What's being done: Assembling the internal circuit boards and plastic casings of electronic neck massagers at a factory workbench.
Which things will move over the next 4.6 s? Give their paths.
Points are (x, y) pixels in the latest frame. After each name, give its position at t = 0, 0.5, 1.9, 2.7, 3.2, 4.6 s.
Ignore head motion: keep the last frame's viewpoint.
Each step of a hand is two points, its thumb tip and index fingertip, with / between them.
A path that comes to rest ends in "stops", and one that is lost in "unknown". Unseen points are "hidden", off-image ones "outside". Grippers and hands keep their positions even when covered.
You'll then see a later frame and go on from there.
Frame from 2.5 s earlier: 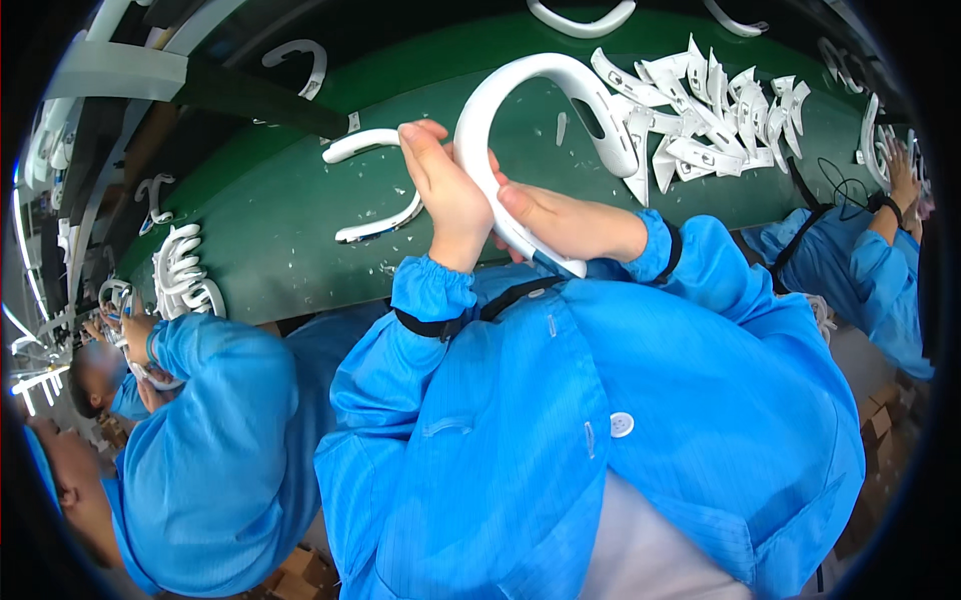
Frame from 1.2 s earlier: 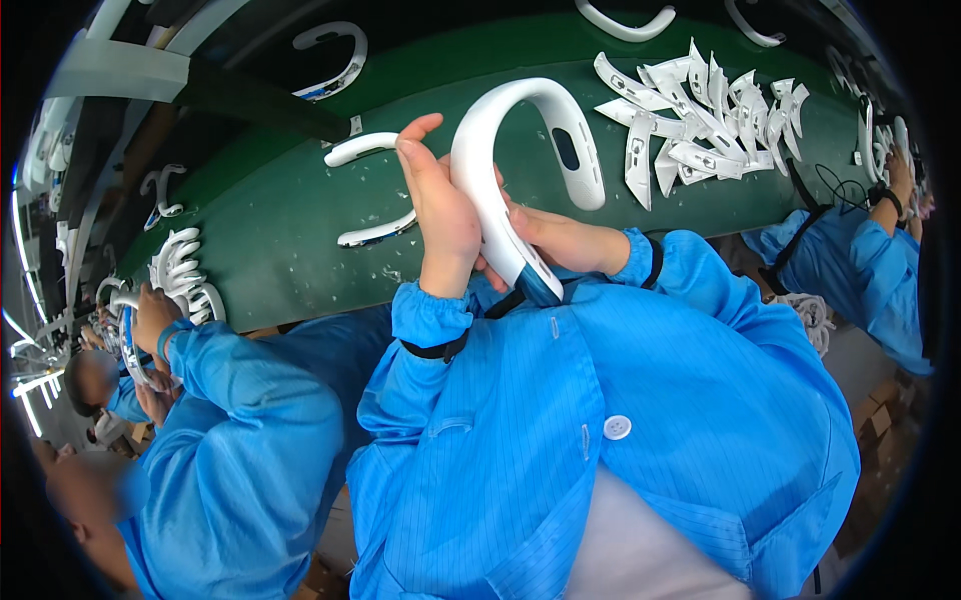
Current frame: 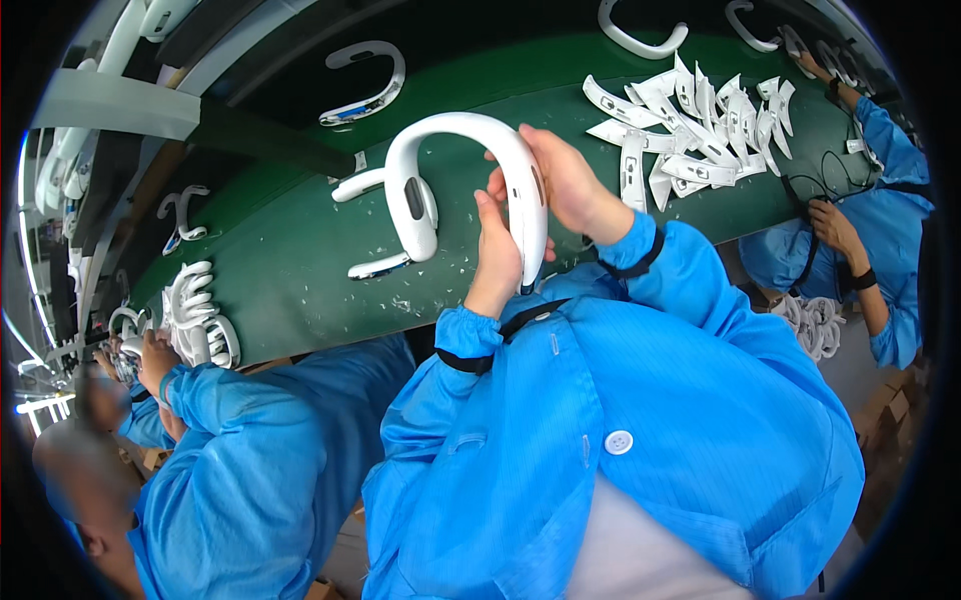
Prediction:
white U-shaped neck massager: (478, 127) (430, 135) (449, 123) (513, 85) outside outside
white U-shaped neck massager: (396, 67) (396, 67) (396, 67) (396, 67) (396, 67) (425, 88)
left hand: (474, 192)/(532, 196) (464, 189)/(531, 209) (460, 194)/(535, 212) (392, 235)/(432, 232) (409, 253)/(399, 251) (416, 92)/(448, 72)
right hand: (528, 128)/(496, 164) (487, 122)/(470, 170) (527, 141)/(491, 153) (517, 110)/(504, 79) (590, 75)/(585, 62) (508, 127)/(488, 126)

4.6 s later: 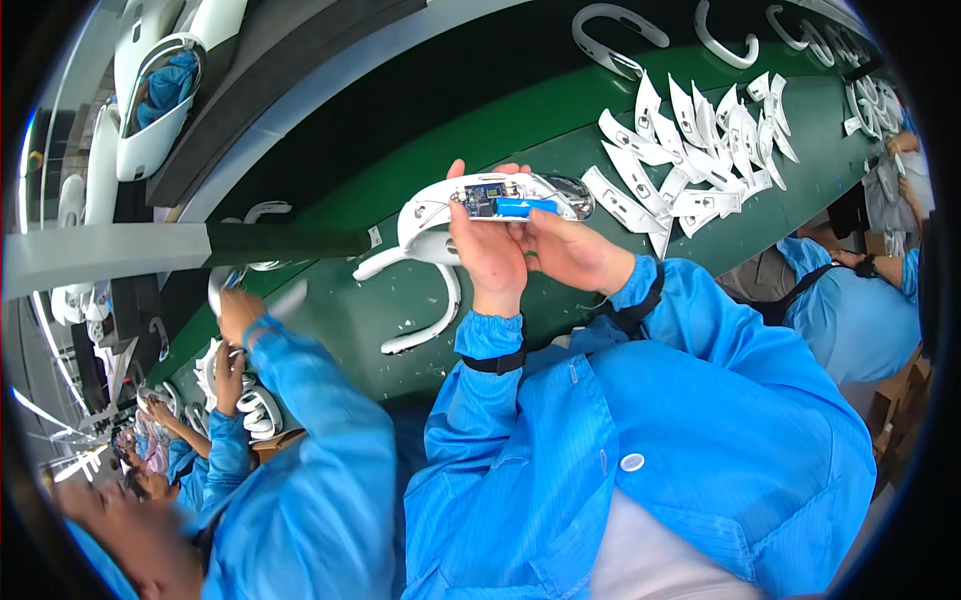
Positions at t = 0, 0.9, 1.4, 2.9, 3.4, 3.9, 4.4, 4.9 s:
white U-shaped neck massager: (451, 202) (427, 263) (426, 267) (479, 308) (485, 309) (494, 310) (497, 307) (496, 293)
white plastic cover panel: (616, 199) (616, 199) (616, 199) (616, 199) (616, 199) (616, 199) (607, 190) (600, 185)
left hand: (440, 200)/(465, 160) (488, 283)/(506, 216) (477, 284)/(494, 215) (393, 276)/(493, 249) (402, 289)/(506, 241) (411, 287)/(515, 247) (410, 293)/(507, 271) (431, 276)/(514, 262)
right hand: (530, 215)/(510, 213) (540, 265)/(525, 259) (535, 267)/(522, 255) (568, 255)/(554, 249) (523, 314)/(515, 305) (535, 309)/(524, 286) (608, 213)/(616, 178) (602, 164)/(585, 154)

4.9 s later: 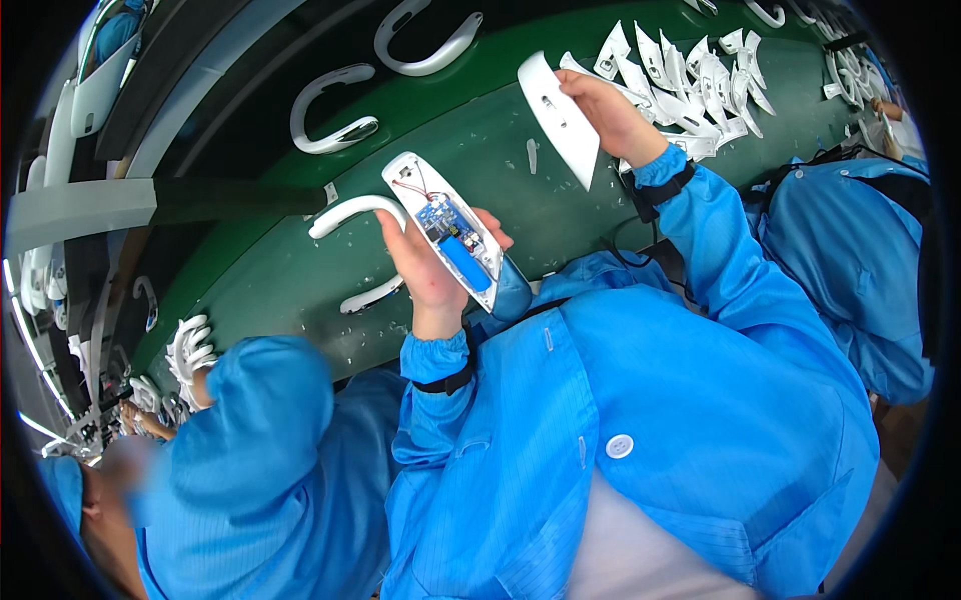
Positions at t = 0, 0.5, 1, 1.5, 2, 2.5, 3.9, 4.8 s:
white U-shaped neck massager: (438, 217) (446, 198) (450, 201) (441, 207) (445, 192) (490, 136) (482, 157) (456, 152)
white plastic cover panel: (559, 118) (489, 207) (479, 233) (472, 243) (459, 248) (480, 227) (464, 248) (446, 236)
left hand: (373, 213)/(464, 194) (403, 214)/(462, 174) (411, 220)/(473, 178) (413, 222)/(479, 190) (373, 239)/(453, 197) (387, 248)/(423, 237) (487, 278)/(411, 242) (482, 271)/(423, 231)
right hand: (559, 94)/(541, 87) (495, 157)/(483, 154) (475, 217)/(474, 183) (505, 250)/(489, 233) (521, 216)/(510, 179) (501, 145)/(450, 168) (488, 189)/(447, 180) (465, 222)/(436, 186)

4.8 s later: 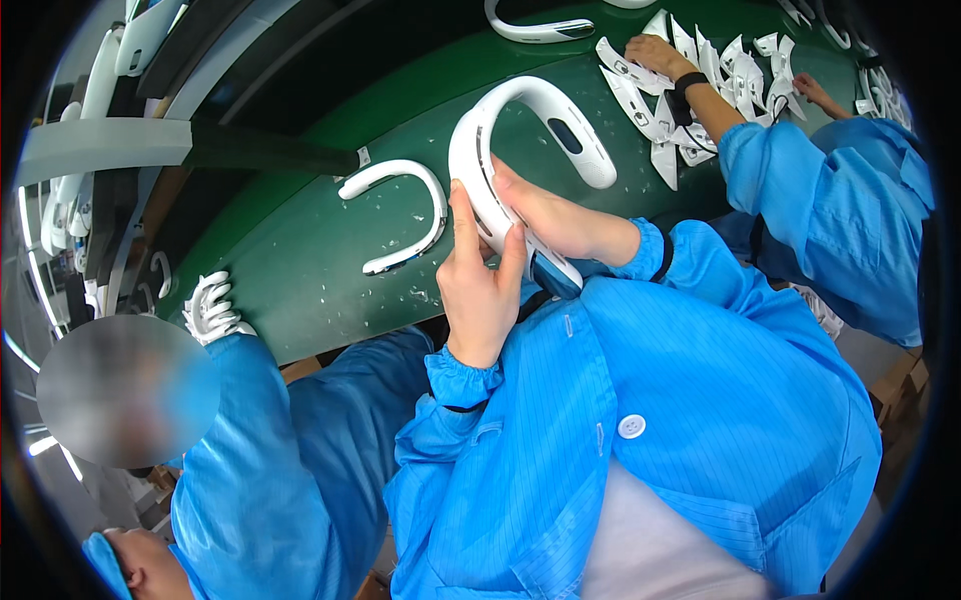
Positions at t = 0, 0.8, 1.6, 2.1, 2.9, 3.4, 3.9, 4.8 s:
white U-shaped neck massager: (488, 112) (449, 139) (455, 137) (477, 122) (465, 133) (465, 113) (472, 102) (498, 96)
white plastic cover panel: (473, 187) (454, 222) (450, 215) (470, 218) (467, 219) (470, 218) (477, 220) (525, 175)
left hand: (507, 230)/(450, 186) (378, 154)/(431, 147) (376, 189)/(420, 159) (405, 158)/(436, 155) (409, 184)/(438, 175) (395, 152)/(443, 157) (381, 148)/(441, 135) (382, 167)/(429, 139)
right hand: (492, 178)/(466, 146) (477, 270)/(448, 217) (473, 227)/(470, 260) (488, 218)/(480, 248) (492, 231)/(472, 238) (496, 245)/(506, 244) (492, 217)/(481, 241) (508, 131)/(495, 147)

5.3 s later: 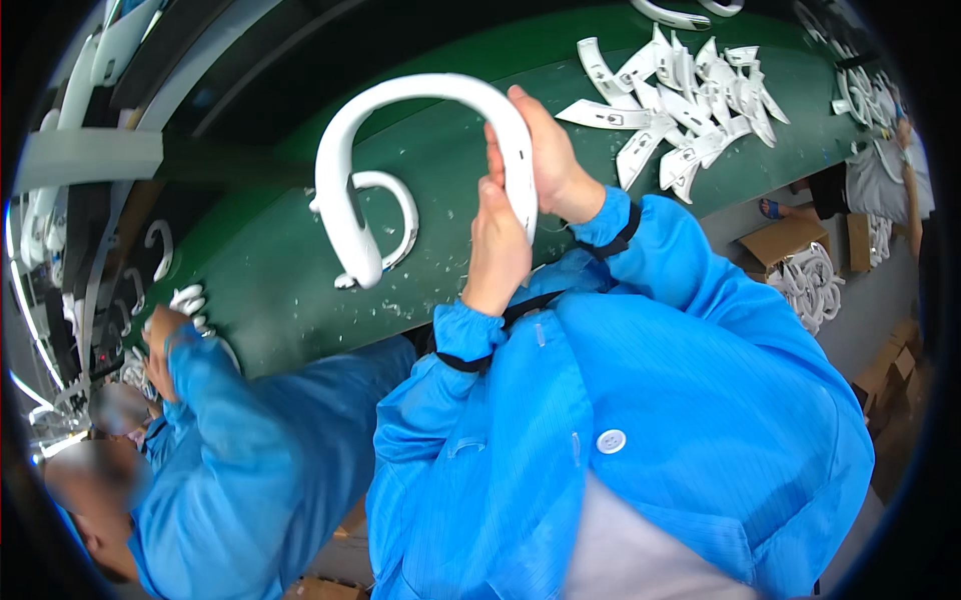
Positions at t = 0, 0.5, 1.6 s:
white U-shaped neck massager: (435, 85) (420, 89) (415, 1)
white plastic cover panel: (520, 165) (502, 167) (420, 55)
left hand: (483, 183)/(512, 191) (465, 179)/(515, 188) (400, 258)/(427, 263)
right hand: (516, 91)/(489, 137) (510, 112)/(470, 133) (446, 82)/(423, 45)

